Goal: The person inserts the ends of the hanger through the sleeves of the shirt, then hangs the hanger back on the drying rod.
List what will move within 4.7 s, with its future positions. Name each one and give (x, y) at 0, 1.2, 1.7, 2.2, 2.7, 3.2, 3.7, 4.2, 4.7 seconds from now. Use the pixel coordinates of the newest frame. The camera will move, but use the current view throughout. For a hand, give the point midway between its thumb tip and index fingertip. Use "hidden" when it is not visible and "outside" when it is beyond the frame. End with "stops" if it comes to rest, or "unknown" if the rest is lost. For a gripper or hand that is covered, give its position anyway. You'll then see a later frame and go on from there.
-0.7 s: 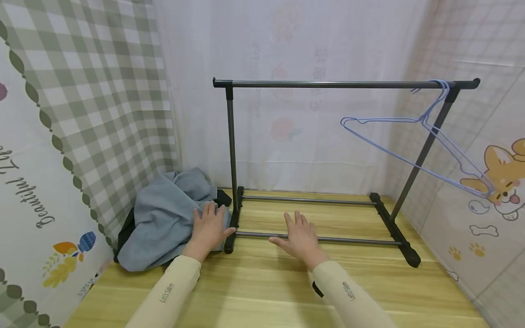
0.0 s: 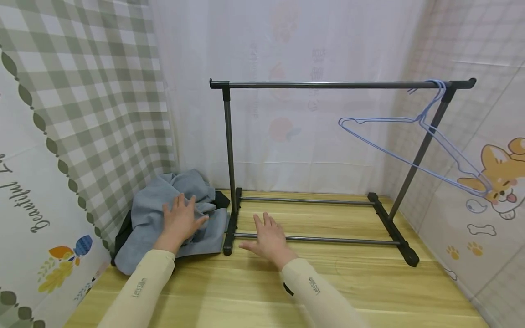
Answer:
gray-blue collared shirt: (167, 221) (167, 221) (167, 221) (180, 215) (180, 217) (182, 217) (186, 217) (194, 218) (204, 224)
left hand: (203, 207) (165, 200) (156, 206) (163, 215) (168, 221) (181, 211) (178, 197) (208, 192) (211, 208)
right hand: (252, 230) (202, 236) (198, 240) (206, 243) (204, 230) (206, 240) (206, 223) (210, 208) (232, 206)

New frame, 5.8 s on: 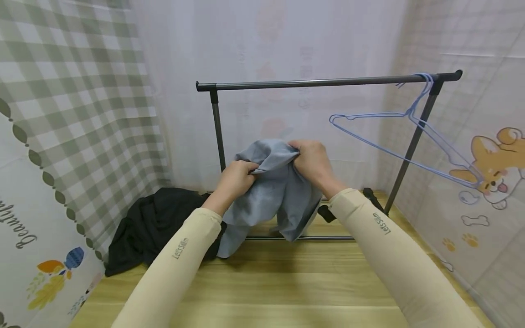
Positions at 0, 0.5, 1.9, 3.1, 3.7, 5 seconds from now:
gray-blue collared shirt: (271, 190) (298, 175) (278, 222) (273, 232) (274, 234) (276, 229)
left hand: (262, 177) (292, 158) (252, 215) (257, 241) (268, 237) (258, 197)
right hand: (299, 149) (319, 122) (286, 189) (279, 254) (285, 236) (289, 197)

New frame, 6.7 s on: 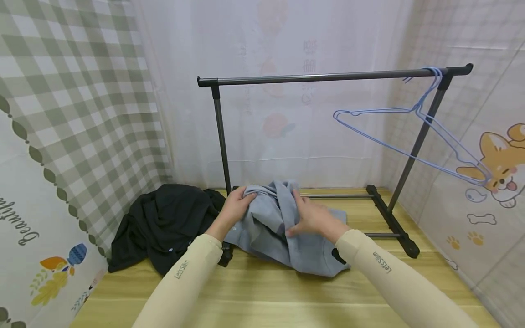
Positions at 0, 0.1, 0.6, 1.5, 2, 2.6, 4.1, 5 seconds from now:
left hand: (260, 196) (250, 190) (228, 200) (244, 240) (241, 212) (234, 215) (244, 200) (260, 203)
right hand: (296, 209) (307, 218) (334, 189) (300, 240) (312, 208) (293, 228) (305, 236) (312, 212)

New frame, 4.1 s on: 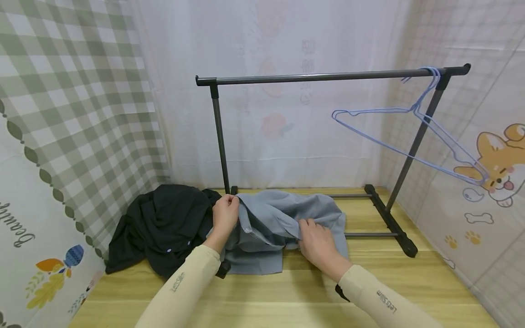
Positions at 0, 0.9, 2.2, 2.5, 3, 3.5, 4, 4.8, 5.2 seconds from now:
left hand: (242, 200) (259, 203) (231, 213) (235, 223) (239, 227) stops
right hand: (304, 236) (311, 212) (311, 215) (307, 224) (321, 198) (376, 154) (427, 118) (419, 122) (423, 117)

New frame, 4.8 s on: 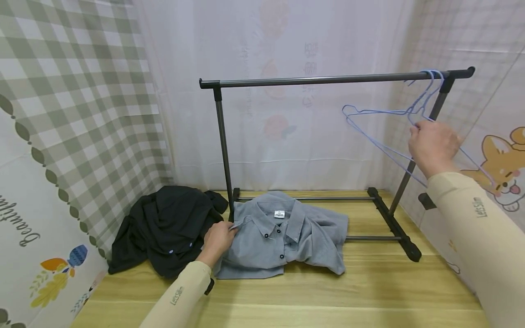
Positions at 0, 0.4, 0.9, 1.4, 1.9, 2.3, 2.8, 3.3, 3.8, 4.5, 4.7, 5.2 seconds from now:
light blue wire hanger: (410, 135) (404, 135) (394, 132) (381, 148) (346, 183) (336, 201) (334, 210) (318, 214) (306, 217) (292, 215) (291, 215) (286, 216)
left hand: (241, 230) (241, 230) (241, 230) (241, 230) (241, 229) (241, 229) (235, 231) (233, 230) (232, 229) (230, 228) (233, 230) (237, 231)
right hand: (423, 125) (426, 119) (415, 119) (399, 139) (366, 175) (355, 189) (350, 198) (331, 201) (319, 204) (305, 202) (303, 201) (299, 200)

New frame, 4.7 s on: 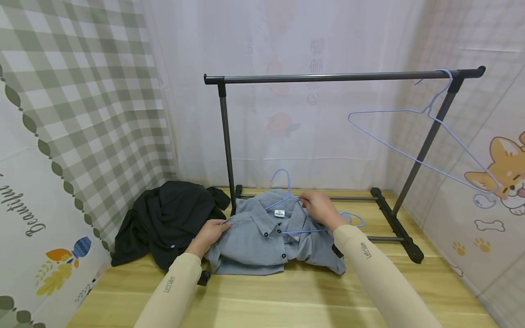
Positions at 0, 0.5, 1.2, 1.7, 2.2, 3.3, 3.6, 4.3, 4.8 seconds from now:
light blue wire hanger: (293, 213) (288, 214) (277, 214) (276, 214) (275, 215) (271, 216) (274, 216) stops
left hand: (234, 227) (238, 228) (239, 229) (241, 226) (256, 211) (265, 207) (270, 208) (273, 211) (273, 211)
right hand: (305, 200) (301, 199) (292, 198) (291, 198) (287, 201) (284, 202) (278, 197) (283, 210) (285, 209)

